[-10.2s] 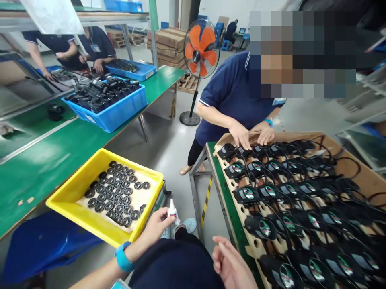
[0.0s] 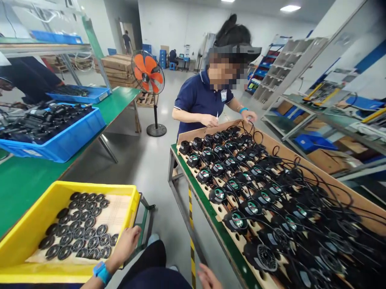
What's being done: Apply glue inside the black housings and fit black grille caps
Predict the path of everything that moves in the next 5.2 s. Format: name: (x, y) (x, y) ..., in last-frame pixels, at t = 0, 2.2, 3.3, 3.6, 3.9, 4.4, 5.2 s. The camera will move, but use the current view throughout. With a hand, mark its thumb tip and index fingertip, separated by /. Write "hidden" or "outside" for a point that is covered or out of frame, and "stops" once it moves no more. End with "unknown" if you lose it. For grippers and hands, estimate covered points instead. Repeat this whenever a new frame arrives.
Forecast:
round black grille cap: hidden (124, 172) (192, 153) (189, 151) (185, 157) (186, 152) (197, 156)

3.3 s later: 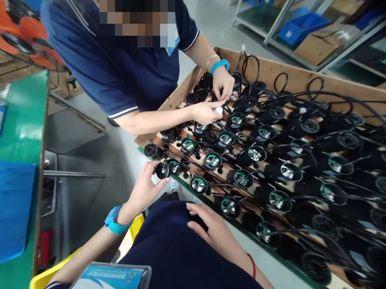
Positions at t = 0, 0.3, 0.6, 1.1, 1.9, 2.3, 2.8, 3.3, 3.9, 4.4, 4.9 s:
round black grille cap: (163, 170) (158, 166) (157, 177) (155, 170) (173, 165) (174, 165) (160, 171) (151, 183) (152, 182) (157, 172) (175, 166)
left hand: (168, 177)/(163, 163) (162, 173)/(159, 160) (160, 184)/(156, 170) (158, 177)/(154, 162) (174, 173)/(172, 156) (174, 172)/(174, 156) (163, 177)/(159, 162) (155, 189)/(150, 174) (155, 188)/(150, 174) (161, 178)/(156, 164) (179, 174)/(172, 159)
right hand: (192, 222)/(187, 205) (190, 216)/(185, 203) (184, 210)/(178, 201) (177, 211)/(171, 202) (184, 210)/(180, 202) (186, 209)/(180, 199) (191, 194)/(185, 185) (188, 163)/(186, 162) (188, 162)/(185, 163) (187, 158)/(184, 161) (187, 158)/(185, 163)

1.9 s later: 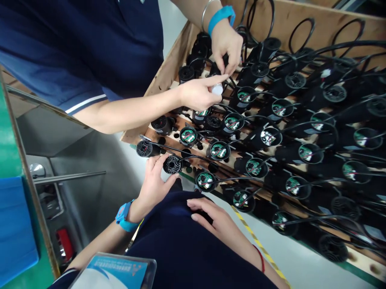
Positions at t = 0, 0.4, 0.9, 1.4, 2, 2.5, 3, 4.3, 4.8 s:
round black grille cap: (173, 165) (173, 164) (158, 173) (151, 188) (151, 185) (155, 175) (175, 165) (172, 166) (160, 196)
left hand: (174, 173)/(169, 154) (174, 172)/(171, 153) (163, 179)/(155, 163) (156, 194)/(147, 178) (156, 192)/(147, 176) (161, 181)/(152, 166) (181, 173)/(170, 158) (180, 172)/(166, 159) (165, 201)/(156, 188)
right hand: (193, 216)/(186, 205) (194, 214)/(186, 203) (199, 200)/(190, 188) (190, 159)/(187, 157) (189, 159)/(186, 160) (188, 154)/(185, 157) (187, 154)/(186, 160) (185, 152)/(184, 156) (189, 159)/(184, 154)

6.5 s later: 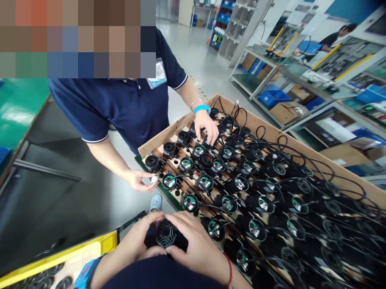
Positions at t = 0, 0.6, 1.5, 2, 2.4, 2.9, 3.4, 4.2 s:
round black grille cap: (165, 233) (173, 221) (182, 195) (169, 223) (175, 229) (179, 232) (179, 231) (174, 223)
left hand: (165, 253)/(163, 215) (162, 237)/(163, 212) (158, 220)/(162, 207) (167, 235)/(170, 211) (175, 240)/(174, 215) (178, 245)/(179, 219) (178, 244)/(180, 217) (171, 237)/(175, 209)
right hand: (170, 250)/(163, 219) (176, 234)/(175, 207) (182, 206)/(186, 185) (171, 240)/(172, 210) (176, 248)/(178, 212) (179, 247)/(180, 217) (181, 245)/(181, 216) (180, 238)/(176, 210)

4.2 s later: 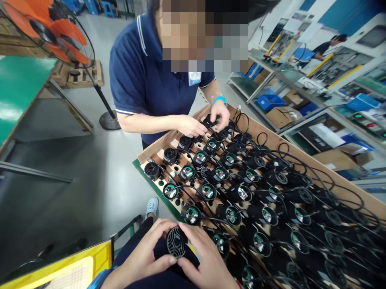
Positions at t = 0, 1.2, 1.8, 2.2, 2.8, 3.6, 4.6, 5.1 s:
white glue bottle: hidden hidden hidden hidden hidden hidden (172, 199) (173, 224)
round black grille cap: (177, 242) (189, 228) (171, 226) (141, 218) (135, 220) (136, 223) (141, 230) (162, 236)
left hand: (175, 261)/(178, 227) (179, 240)/(194, 214) (168, 240)/(174, 213) (134, 226)/(148, 204) (126, 226)/(144, 206) (127, 229)/(143, 207) (145, 215)/(153, 221) (178, 238)/(186, 230)
right hand: (183, 259)/(179, 225) (188, 243)/(193, 216) (201, 210)/(197, 191) (181, 173)/(178, 171) (176, 174)/(175, 173) (172, 173)/(172, 174) (183, 201)/(181, 195) (177, 234)/(173, 220)

